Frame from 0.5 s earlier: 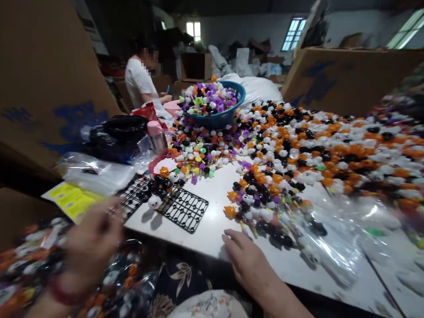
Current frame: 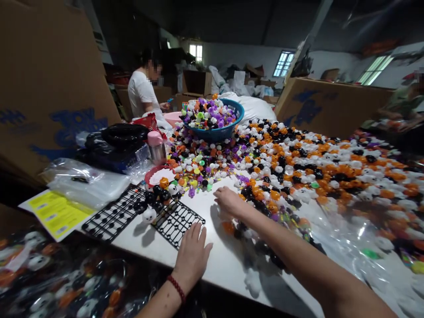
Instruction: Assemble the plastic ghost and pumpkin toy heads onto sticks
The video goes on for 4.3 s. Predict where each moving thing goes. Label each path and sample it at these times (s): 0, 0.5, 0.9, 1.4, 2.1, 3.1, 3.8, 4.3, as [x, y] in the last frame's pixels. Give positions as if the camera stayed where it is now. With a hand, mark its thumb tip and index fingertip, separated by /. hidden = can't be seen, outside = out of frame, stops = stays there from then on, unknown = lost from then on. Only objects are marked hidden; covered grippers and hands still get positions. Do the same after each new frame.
white plastic ghost head: hidden hidden hidden hidden [215, 243] [224, 259] [228, 261] hidden
white ghost toy piece with stick: hidden hidden hidden hidden [240, 236] [236, 261] [234, 267] hidden
left hand: [207, 241]/[206, 229] [203, 240]/[204, 236] [203, 242]/[203, 236] [202, 242]/[203, 235] [214, 239]/[214, 235] [225, 248]/[226, 253] [227, 247]/[227, 260] [227, 198]/[228, 192]
right hand: [217, 200]/[216, 201] [213, 189]/[210, 186] [232, 179]/[238, 173] [216, 186]/[216, 185] [229, 246]/[230, 228] [244, 267]/[238, 266] [236, 268]/[233, 273] [274, 219]/[275, 205]

